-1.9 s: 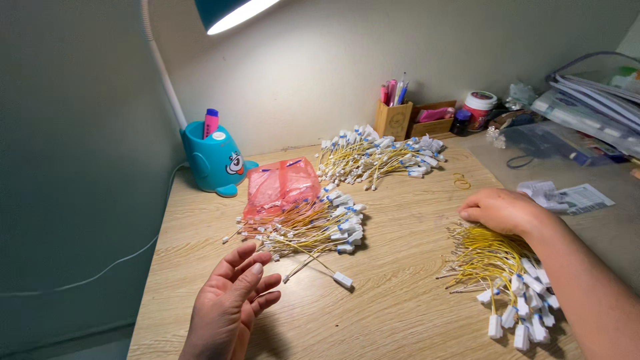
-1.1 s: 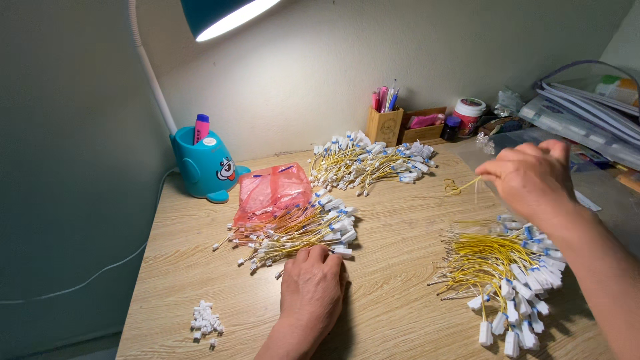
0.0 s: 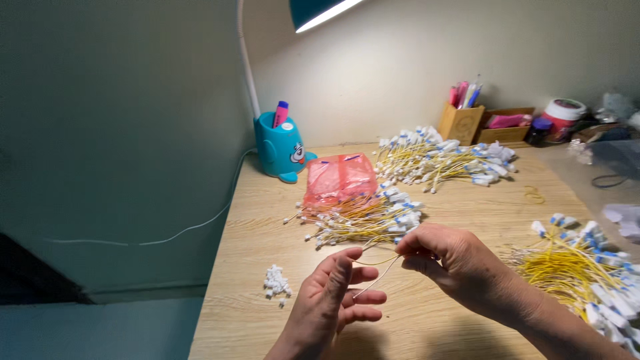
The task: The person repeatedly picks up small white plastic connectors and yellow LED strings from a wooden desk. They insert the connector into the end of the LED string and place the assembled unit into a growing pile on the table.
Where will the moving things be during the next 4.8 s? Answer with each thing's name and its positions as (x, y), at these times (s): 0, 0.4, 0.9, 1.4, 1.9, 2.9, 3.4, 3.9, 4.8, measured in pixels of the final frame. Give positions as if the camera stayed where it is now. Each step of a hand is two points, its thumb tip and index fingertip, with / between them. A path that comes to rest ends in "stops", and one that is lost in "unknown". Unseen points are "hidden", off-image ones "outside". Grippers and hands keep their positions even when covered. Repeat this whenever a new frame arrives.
yellow LED string with white plug: (385, 260) (376, 262) (360, 258) (364, 261) (362, 259) (376, 283) (354, 296) (365, 288) (369, 285)
left hand: (344, 262)/(362, 253) (362, 280)/(359, 268) (333, 271)/(338, 261) (339, 269)/(339, 257) (340, 275)/(344, 269) (342, 285)/(341, 268) (342, 281)/(337, 267) (264, 248)/(267, 239) (311, 278)/(312, 276)
right hand: (403, 263)/(402, 257) (386, 255)/(384, 250) (408, 273)/(392, 241) (394, 277)/(383, 251) (410, 246)/(401, 250) (403, 269)/(418, 285) (347, 281)/(349, 281) (357, 274)/(359, 284) (357, 274)/(356, 278)

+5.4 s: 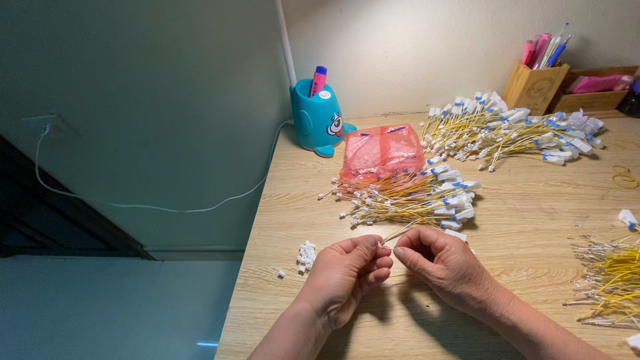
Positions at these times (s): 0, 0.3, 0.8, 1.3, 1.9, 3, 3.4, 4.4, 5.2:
yellow LED string with white plug: (420, 261) (421, 260) (420, 261) (412, 261) (411, 265) (406, 272) (405, 270) (399, 264) (403, 261)
small white plastic connector: (381, 243) (379, 242) (383, 244) (379, 248) (381, 252) (388, 258) (386, 259) (379, 252) (376, 249)
left hand: (377, 238)/(382, 243) (374, 238)/(381, 242) (381, 248)/(381, 243) (378, 249)/(379, 248) (378, 254)/(380, 252) (388, 257)/(391, 262) (387, 256)/(390, 264) (378, 248)/(381, 255) (373, 246)/(376, 253)
right hand: (397, 251)/(396, 254) (397, 250)/(397, 256) (396, 250)/(396, 255) (399, 251)/(404, 253) (403, 256)/(405, 260) (398, 261)/(402, 264) (399, 260)/(402, 266) (382, 267)/(385, 263) (393, 261)/(399, 263)

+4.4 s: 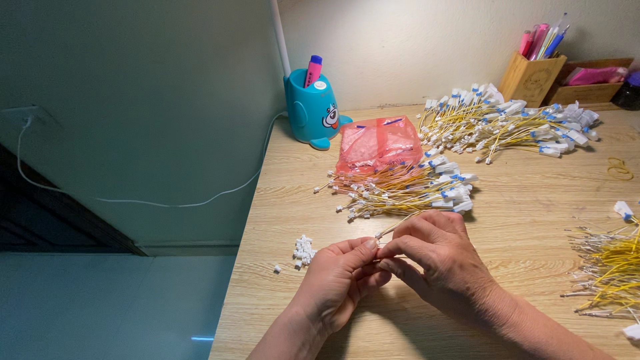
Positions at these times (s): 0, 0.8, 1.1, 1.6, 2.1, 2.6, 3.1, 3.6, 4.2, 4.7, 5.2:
yellow LED string with white plug: (398, 258) (402, 254) (401, 250) (403, 250) (403, 249) (405, 249) (404, 250) (410, 253) stops
left hand: (376, 242)/(379, 249) (371, 240)/(374, 246) (373, 242)/(376, 246) (376, 246)/(379, 252) (377, 246)/(380, 251) (376, 246)/(379, 252) (379, 247)/(381, 251) (379, 248)/(371, 240) stops
right hand: (381, 261)/(384, 257) (391, 255)/(397, 256) (395, 247)/(401, 254) (402, 241)/(408, 255) (403, 240)/(409, 255) (403, 239)/(409, 255) (400, 241)/(409, 256) (400, 245)/(405, 257) (400, 248)/(406, 256) (401, 247)/(406, 258) (402, 241)/(410, 258)

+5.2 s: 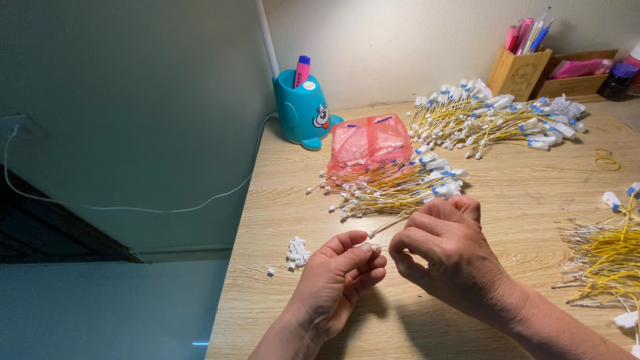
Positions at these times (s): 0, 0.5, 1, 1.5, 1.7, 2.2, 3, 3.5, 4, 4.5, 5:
yellow LED string with white plug: (402, 251) (403, 251) (403, 250) (402, 251) (402, 251) (403, 252) (405, 256) (403, 236) (396, 224) stops
small white plastic connector: (376, 247) (377, 247) (375, 246) (375, 247) (375, 247) (378, 248) (381, 251) (361, 233) (346, 230) stops
left hand: (371, 249)/(363, 237) (373, 248)/(363, 235) (371, 248)/(363, 235) (371, 249)/(365, 235) (373, 249)/(365, 234) (375, 248)/(367, 234) (378, 252)/(371, 240) (356, 232)/(350, 218) (344, 230)/(334, 215) (343, 232)/(328, 220) (347, 231)/(327, 223)
right hand: (393, 239)/(402, 255) (394, 239)/(403, 256) (394, 246)/(397, 256) (392, 244)/(399, 257) (393, 243)/(400, 257) (394, 243)/(401, 259) (382, 254)/(397, 260) (401, 242)/(397, 214) (437, 221)/(428, 218) (434, 230)/(427, 185) (434, 229)/(429, 185)

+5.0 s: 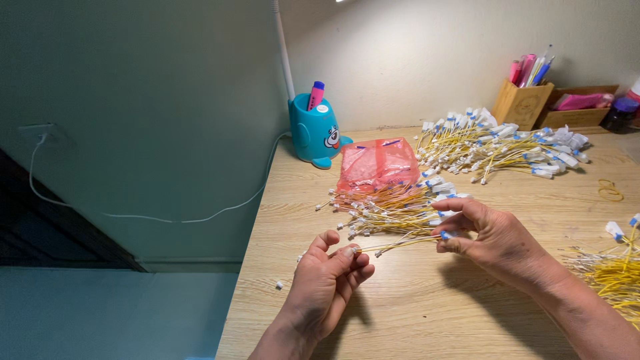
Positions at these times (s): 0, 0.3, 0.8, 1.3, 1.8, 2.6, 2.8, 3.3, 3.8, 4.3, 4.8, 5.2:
yellow LED string with white plug: hidden hidden hidden hidden hidden (637, 152) (472, 241) (410, 260) (408, 257) (407, 274) (411, 270) (412, 260)
left hand: (354, 249)/(336, 239) (352, 247)/(339, 239) (337, 246)/(328, 227) (345, 255)/(342, 238) (348, 257)/(346, 241) (352, 260)/(350, 239) (369, 257)/(366, 237) (375, 264)/(379, 265) (363, 256)/(368, 251) (379, 269)/(375, 258) (367, 266)/(374, 271) (368, 264)/(371, 275)
right hand: (440, 251)/(435, 208) (435, 248)/(432, 204) (460, 215)/(463, 193) (597, 228)/(624, 248) (631, 232)/(611, 230) outside (520, 247)/(507, 226) (453, 273)/(441, 249) (458, 270)/(449, 242) (444, 276)/(440, 235) (459, 269)/(455, 235) (462, 262)/(462, 231)

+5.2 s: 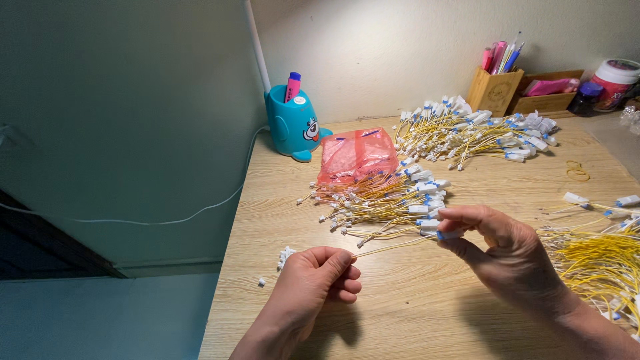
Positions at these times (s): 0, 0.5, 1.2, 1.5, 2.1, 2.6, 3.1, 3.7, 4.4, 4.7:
yellow LED string with white plug: (394, 247) (394, 249) (394, 272) (389, 278) (394, 277) (393, 278) (400, 267) stops
small white plastic connector: (262, 281) (262, 281) (262, 281) (262, 281) hidden hidden hidden (354, 244) (363, 251) (365, 252)
left hand: (351, 253)/(355, 264) (354, 257)/(357, 262) (348, 255)/(347, 263) (359, 260)/(358, 273) (302, 230)/(299, 231) (262, 286)/(264, 277) (352, 236)/(353, 228) (352, 243)/(355, 242) (361, 248)/(363, 256) (363, 249)/(366, 257)
right hand: (443, 245)/(441, 215) (438, 249)/(436, 215) (440, 272)/(425, 250) (420, 285)/(410, 253) (380, 273)/(381, 278) (378, 271)/(379, 274) (379, 262)/(379, 265) (378, 261)/(381, 265) stops

